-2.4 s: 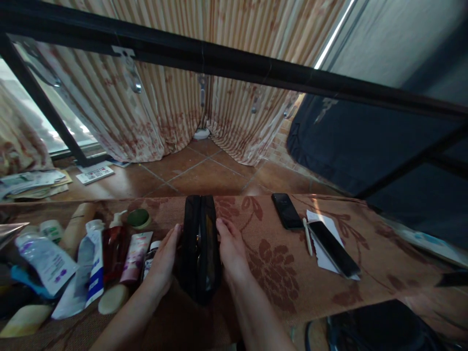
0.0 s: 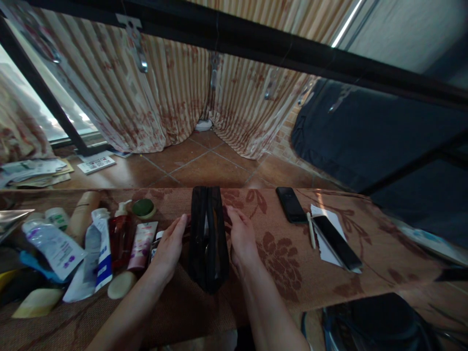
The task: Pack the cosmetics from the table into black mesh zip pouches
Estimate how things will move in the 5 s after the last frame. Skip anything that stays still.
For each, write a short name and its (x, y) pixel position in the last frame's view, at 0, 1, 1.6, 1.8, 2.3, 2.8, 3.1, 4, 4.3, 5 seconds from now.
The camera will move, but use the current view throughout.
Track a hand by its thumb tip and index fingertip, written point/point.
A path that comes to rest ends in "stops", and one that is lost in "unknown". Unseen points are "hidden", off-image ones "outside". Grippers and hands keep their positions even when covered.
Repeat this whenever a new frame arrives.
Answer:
right hand: (228, 207)/(223, 210) (227, 207)/(222, 210) (227, 207)/(222, 210) (226, 207)/(221, 209) (226, 207)/(221, 210) (227, 207)/(221, 210) (225, 208)/(221, 211) (219, 205)/(221, 201) (216, 208)/(220, 202) (221, 206)/(221, 204)

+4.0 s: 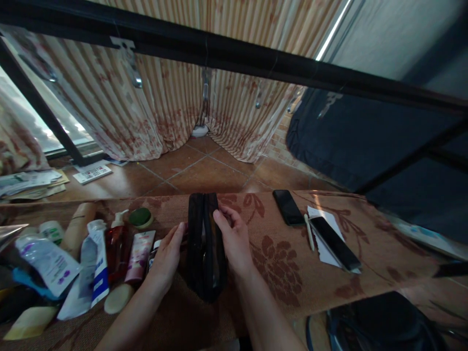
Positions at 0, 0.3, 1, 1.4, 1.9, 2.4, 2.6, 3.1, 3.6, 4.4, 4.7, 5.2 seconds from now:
left hand: (187, 223)/(195, 223) (186, 222)/(195, 224) (188, 224)/(195, 224) (187, 223)/(195, 223) (187, 224)/(194, 223) (181, 225)/(191, 229) (179, 225)/(190, 229) (182, 225)/(188, 231) (179, 224)/(181, 238) (195, 231)/(184, 253) (194, 231)/(189, 248) (194, 230)/(191, 241)

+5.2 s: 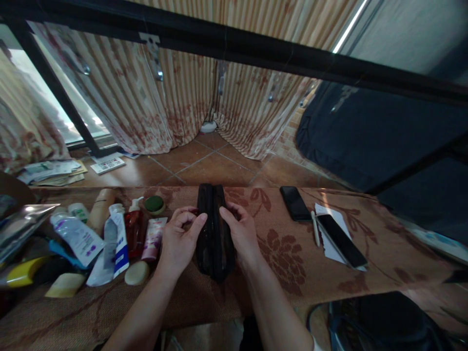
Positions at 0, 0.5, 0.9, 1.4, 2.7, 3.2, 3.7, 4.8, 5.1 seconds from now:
small round jar with green lid: (154, 205) (154, 205) (154, 205) hidden (179, 212) (183, 213) (177, 210) (181, 206) (180, 206)
left hand: (204, 216)/(201, 227) (198, 216)/(199, 227) (190, 216)/(192, 222) (169, 211)/(167, 202) (170, 197)/(191, 202) (175, 199)/(192, 202) (167, 196)/(186, 197) (175, 200)/(183, 201) (176, 202)/(184, 201)

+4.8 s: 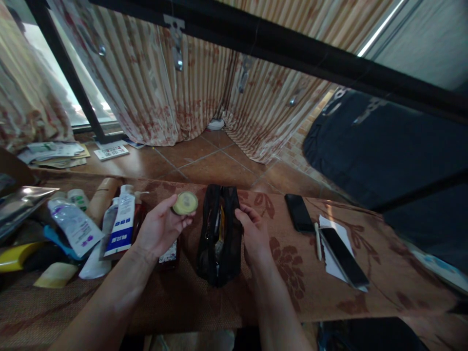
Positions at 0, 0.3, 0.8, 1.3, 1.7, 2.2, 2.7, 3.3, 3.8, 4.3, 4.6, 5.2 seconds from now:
small round jar with green lid: (185, 204) (185, 204) (183, 205) (177, 200) (180, 202) (176, 201) (179, 203) (179, 212) (178, 212) (178, 211) (184, 211) (186, 220)
left hand: (180, 197)/(188, 199) (181, 199)/(189, 199) (181, 197)/(189, 200) (165, 186)/(183, 194) (177, 197)/(184, 195) (189, 210)/(174, 180) (188, 211)/(178, 183) (173, 197)/(184, 206) (169, 196)/(181, 205) (169, 196)/(182, 206) (183, 198)/(181, 205) (192, 226)/(194, 210)
right hand: (236, 209)/(236, 206) (236, 209)/(236, 206) (234, 209)/(235, 206) (234, 209)/(233, 207) (232, 210)/(233, 207) (229, 211)/(231, 209) stops

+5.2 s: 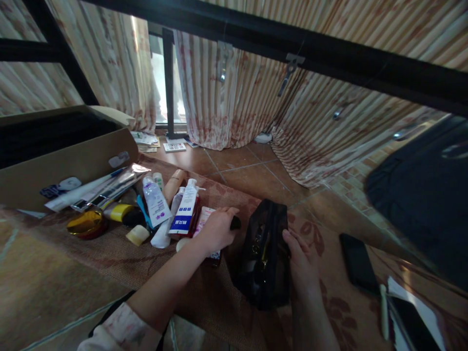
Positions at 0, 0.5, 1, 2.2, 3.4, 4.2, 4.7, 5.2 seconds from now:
left hand: (239, 231)/(243, 216) (212, 189)/(210, 183) (257, 250)/(267, 208) (248, 251)/(269, 218) (216, 194)/(217, 192) (206, 241)/(207, 238) (187, 250)/(204, 245) (192, 251)/(205, 238)
right hand: (284, 231)/(283, 231) (284, 229)/(280, 227) (285, 231)/(282, 226) (289, 241)/(291, 226) (284, 232)/(285, 231) (288, 231)/(286, 233) (290, 230)/(284, 228) (292, 228)/(286, 227)

